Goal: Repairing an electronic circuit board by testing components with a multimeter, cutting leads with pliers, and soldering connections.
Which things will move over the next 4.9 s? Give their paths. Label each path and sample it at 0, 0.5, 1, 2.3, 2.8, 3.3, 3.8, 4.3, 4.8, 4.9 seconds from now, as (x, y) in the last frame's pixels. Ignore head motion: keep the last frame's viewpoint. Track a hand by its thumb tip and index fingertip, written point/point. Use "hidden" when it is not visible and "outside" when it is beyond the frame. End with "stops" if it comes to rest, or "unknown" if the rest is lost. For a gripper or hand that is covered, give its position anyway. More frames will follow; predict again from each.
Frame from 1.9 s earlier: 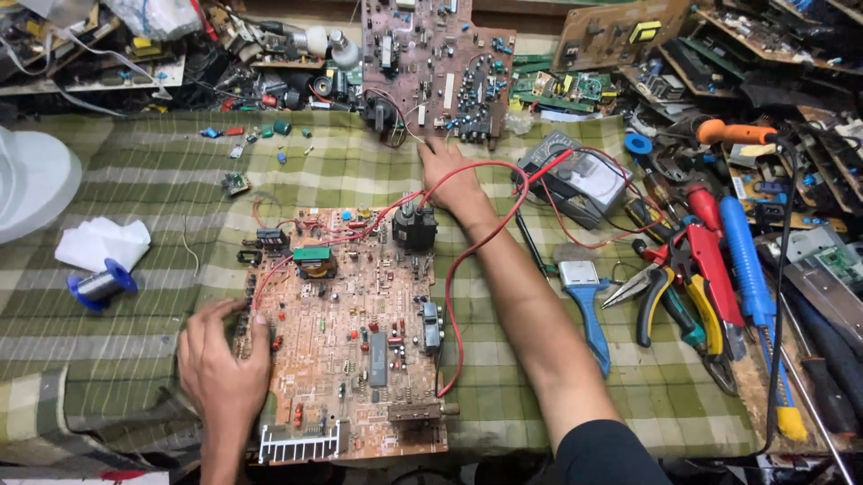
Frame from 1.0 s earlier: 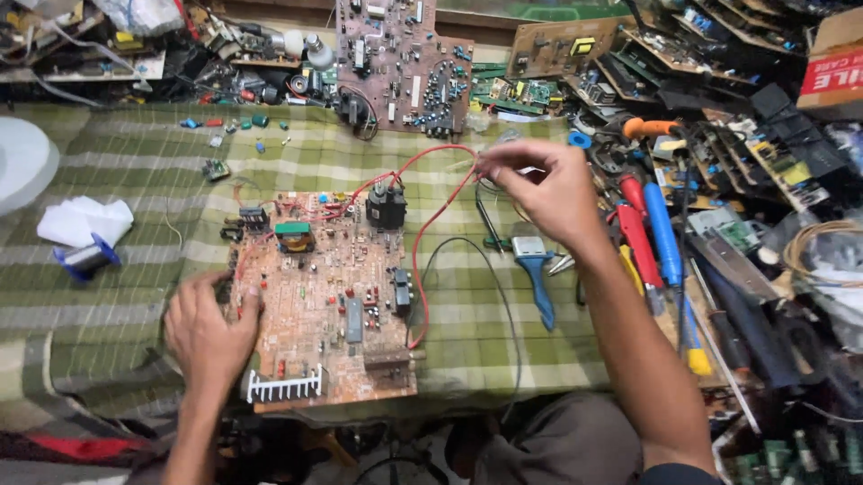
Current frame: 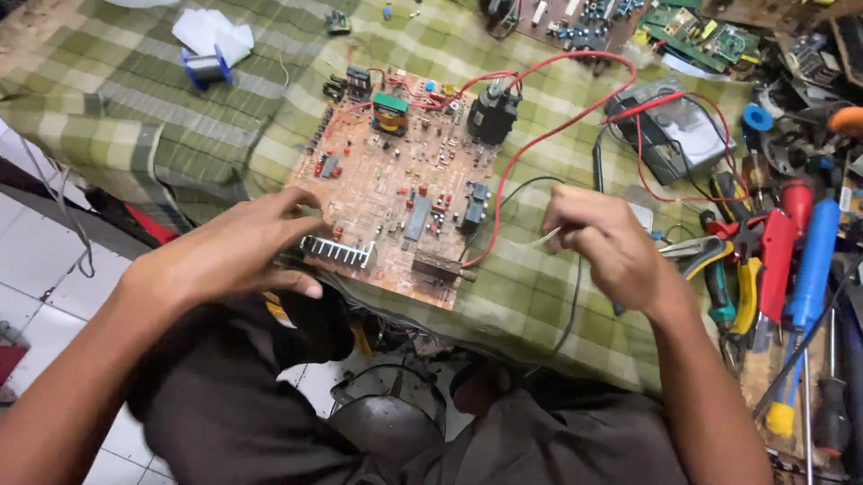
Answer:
large circuit board with green underside: (398, 186) (410, 175) (420, 130) (465, 75) (509, 33) (463, 104) (478, 113) stops
short thin piece of wire: (543, 238) hidden hidden hidden hidden hidden hidden (332, 55) hidden hidden
left hand: (327, 288)/(328, 237) (370, 238)/(364, 229) (236, 161)/(253, 123) (342, 17)/(315, 49) outside unknown
right hand: (560, 231)/(544, 242) (394, 272)/(420, 223) (413, 216)/(448, 186) (603, 87)/(588, 90) (604, 159)/(586, 148) (541, 246)/(543, 248) (547, 232)/(554, 240) (550, 212)/(542, 193) (548, 205)/(535, 184) (550, 200)/(537, 179)

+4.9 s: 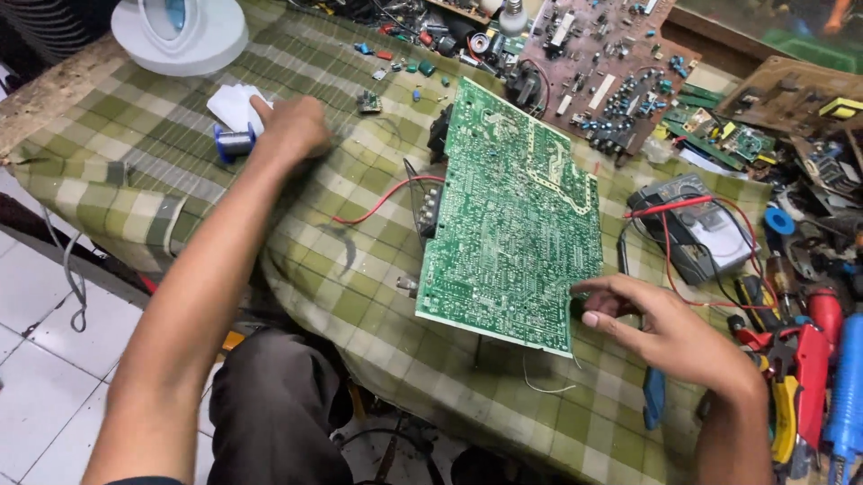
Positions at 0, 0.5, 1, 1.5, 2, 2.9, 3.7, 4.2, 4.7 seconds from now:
yellow and black cutting pliers: (782, 407) (782, 407) (782, 407) (768, 390) (754, 375) outside (540, 323) (533, 331) (532, 334)
short thin piece of wire: hidden hidden (559, 335) (566, 353) (549, 347) (488, 302) (482, 281) stops
left hand: (316, 136)/(315, 142) (552, 304)/(544, 311) (545, 340)/(536, 343) (547, 377)/(549, 371) (530, 378)/(532, 373) (479, 306)/(490, 307) (465, 292)/(467, 302) stops
right hand: (587, 321)/(571, 292) (591, 319)/(588, 279) (570, 344)/(564, 330) (679, 306)/(680, 288) (763, 359)/(769, 346) outside (518, 326)/(558, 322) (514, 329)/(552, 327) (514, 330)/(550, 332)

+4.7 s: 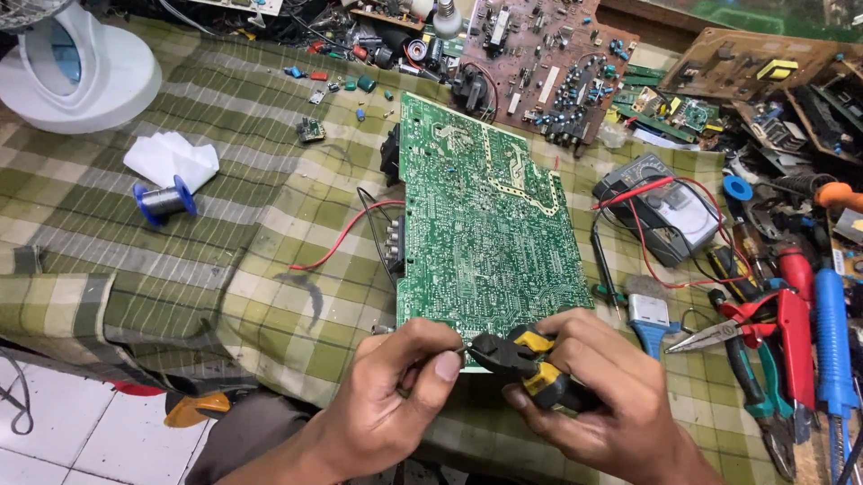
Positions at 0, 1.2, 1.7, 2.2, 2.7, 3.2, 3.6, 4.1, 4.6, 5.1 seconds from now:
left hand: (451, 362)/(456, 365) (451, 360)/(455, 363) (453, 356)/(455, 359) (449, 354)/(456, 353) (452, 356)/(456, 354) (456, 362)/(461, 361) (468, 352)/(464, 344) (457, 356)/(465, 350) (456, 360)/(464, 355) (457, 366)/(464, 361)
right hand: (510, 387)/(549, 380) (508, 388)/(546, 381) (507, 387)/(544, 376) (504, 384)/(542, 375) (506, 376)/(544, 370) (506, 375)/(548, 373) (522, 368)/(554, 371) (511, 379)/(543, 363) (515, 372)/(546, 366) (524, 367)/(563, 367)

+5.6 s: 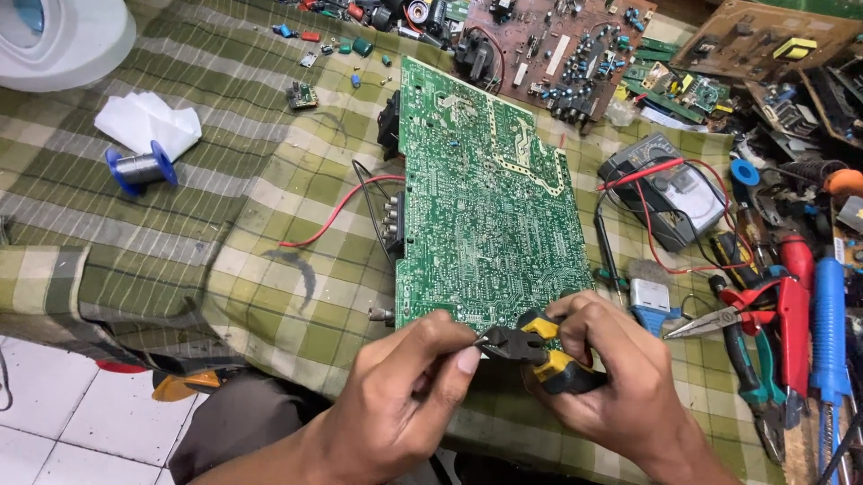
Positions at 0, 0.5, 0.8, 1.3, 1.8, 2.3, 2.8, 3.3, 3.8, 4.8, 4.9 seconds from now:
yellow and black cutting pliers: (537, 350) (536, 349) (534, 348) (535, 349) (540, 354) (549, 357) (612, 304) (543, 357) (533, 354) stops
short thin piece of wire: (479, 341) (479, 338) (477, 336) (480, 338) (489, 347) (490, 353) (475, 340) (460, 328) (467, 336) stops
left hand: (469, 356)/(476, 355) (469, 352)/(477, 347) (467, 353)/(475, 345) (468, 353)/(475, 349) (476, 360)/(484, 358) (481, 365)/(483, 364) (455, 345)/(471, 354) (449, 349)/(451, 345) (457, 356)/(456, 357) (455, 349)/(459, 351) (457, 348)/(459, 349)
right hand: (529, 355)/(577, 361) (524, 354)/(574, 362) (522, 355)/(573, 362) (524, 354)/(572, 361) (526, 361)/(530, 322) (534, 349)/(546, 326) (587, 319)/(642, 286) (528, 371)/(581, 387) (516, 375)/(564, 383) stops

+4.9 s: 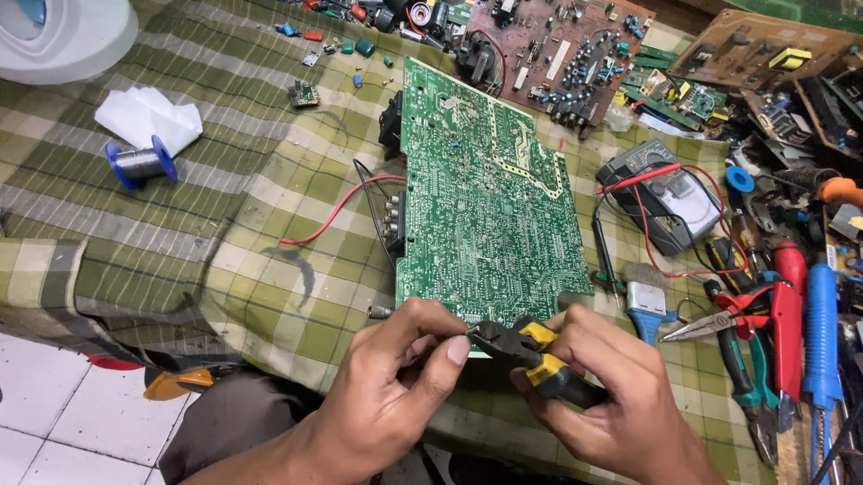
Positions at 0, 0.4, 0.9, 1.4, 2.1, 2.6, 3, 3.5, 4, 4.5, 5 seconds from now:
yellow and black cutting pliers: (533, 353) (545, 357) (535, 352) (537, 356) (526, 392) (538, 375) (521, 399) (536, 405) (855, 279) (644, 281) (673, 331)
short thin piece of wire: (472, 330) (484, 341) (478, 338) (477, 346) (463, 360) (473, 353) (460, 345) (466, 359) (464, 367) (462, 375) (490, 410)
left hand: (459, 345)/(461, 347) (472, 354)/(470, 355) (466, 355)/(465, 356) (467, 355)/(460, 367) (454, 369)/(447, 376) (465, 367)/(449, 393) (461, 364)/(442, 389) (480, 371)/(430, 400) (496, 434)/(423, 460) (458, 393)/(445, 406) (479, 425)/(459, 432)
right hand: (518, 370)/(561, 381) (533, 367)/(571, 375) (512, 371)/(542, 366) (528, 374)/(575, 377) (502, 417)/(556, 425) (538, 393)/(565, 394) (516, 429)/(508, 429) (515, 429)/(557, 437) (828, 288)/(813, 287) (632, 305)/(661, 310) (526, 420)/(522, 376)

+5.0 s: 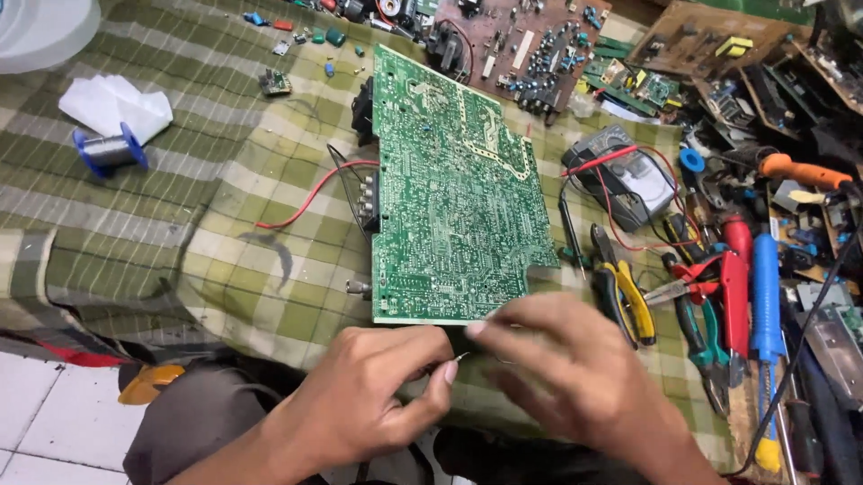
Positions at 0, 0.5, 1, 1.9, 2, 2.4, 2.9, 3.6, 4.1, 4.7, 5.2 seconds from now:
large circuit board with green underside: (456, 193) (456, 193) (456, 193) (456, 193) (456, 193) (459, 187) (457, 167) (452, 136) (441, 157) (448, 166) (434, 172)
yellow and black cutting pliers: (618, 280) (618, 280) (618, 280) (617, 274) (615, 274) (664, 251) (659, 270) (655, 285) stops
short thin piece of wire: (460, 357) (474, 357) (478, 351) (459, 337) (457, 344) hidden hidden hidden hidden hidden hidden
left hand: (450, 369)/(432, 379) (456, 363)/(445, 371) (477, 351)/(454, 366) (437, 336)/(438, 330) (438, 335)/(435, 331) (412, 314)/(401, 289) unknown
right hand: (492, 366)/(486, 323) (484, 353)/(492, 355) (491, 344)/(492, 357) (608, 290)/(632, 266) (604, 301)/(640, 273) (650, 284)/(687, 256) (644, 290)/(673, 267) (526, 290)/(543, 254) (590, 215)/(536, 220) (538, 243)/(536, 244) (550, 275)/(544, 267)

